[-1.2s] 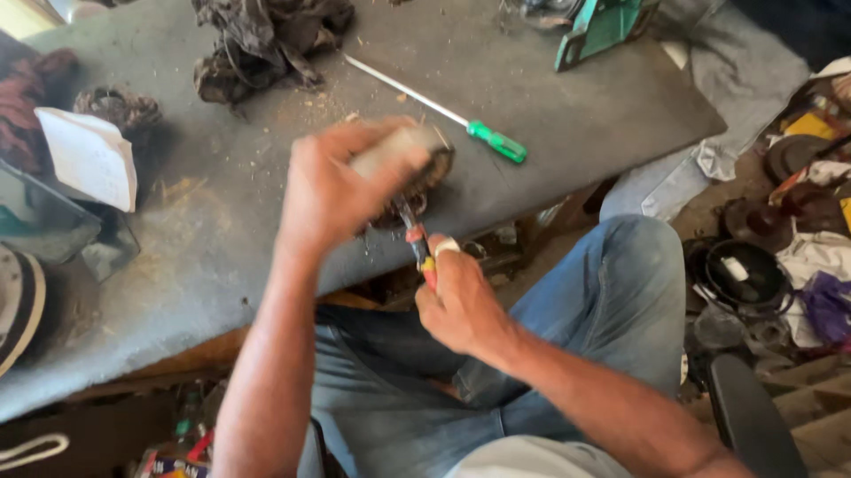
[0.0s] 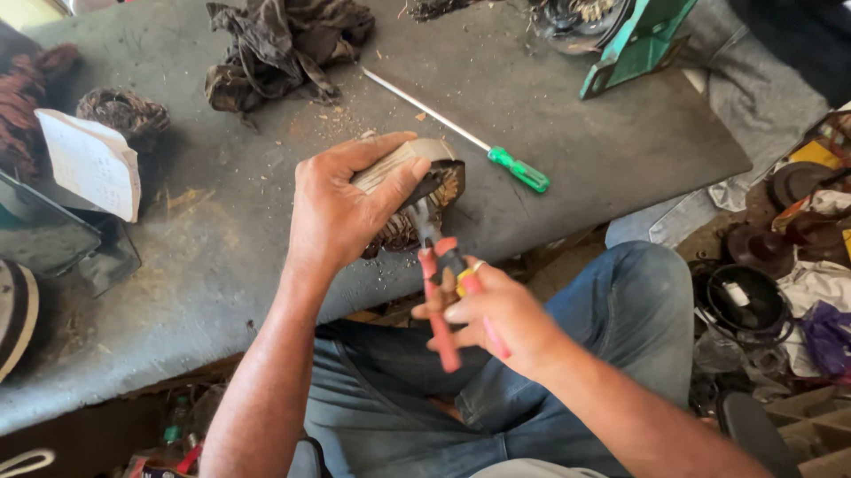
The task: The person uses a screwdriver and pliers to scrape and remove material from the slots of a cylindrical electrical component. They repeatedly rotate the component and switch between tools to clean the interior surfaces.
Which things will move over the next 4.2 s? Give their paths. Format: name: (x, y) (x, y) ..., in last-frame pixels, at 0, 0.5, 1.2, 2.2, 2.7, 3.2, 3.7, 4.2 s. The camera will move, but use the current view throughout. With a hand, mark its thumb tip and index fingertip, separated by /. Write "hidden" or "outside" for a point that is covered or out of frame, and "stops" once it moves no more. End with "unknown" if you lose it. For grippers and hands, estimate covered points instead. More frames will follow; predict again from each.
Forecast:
motor stator with copper windings: (410, 190) (427, 200) (417, 192) (412, 195) (410, 195) (414, 191) (416, 194) (408, 190)
left hand: (422, 165)/(408, 132) (451, 197)/(430, 156) (428, 171)/(408, 136) (421, 172)/(403, 142) (426, 147)/(405, 122) (429, 180)/(407, 145) (424, 171)/(402, 140) (423, 170)/(396, 138)
right hand: (454, 305)/(429, 266) (459, 272)/(442, 269) (436, 304)/(439, 268) (421, 293)/(430, 281) (451, 302)/(440, 258) (467, 275)/(453, 270) (440, 306)/(439, 272) (437, 303)/(429, 273)

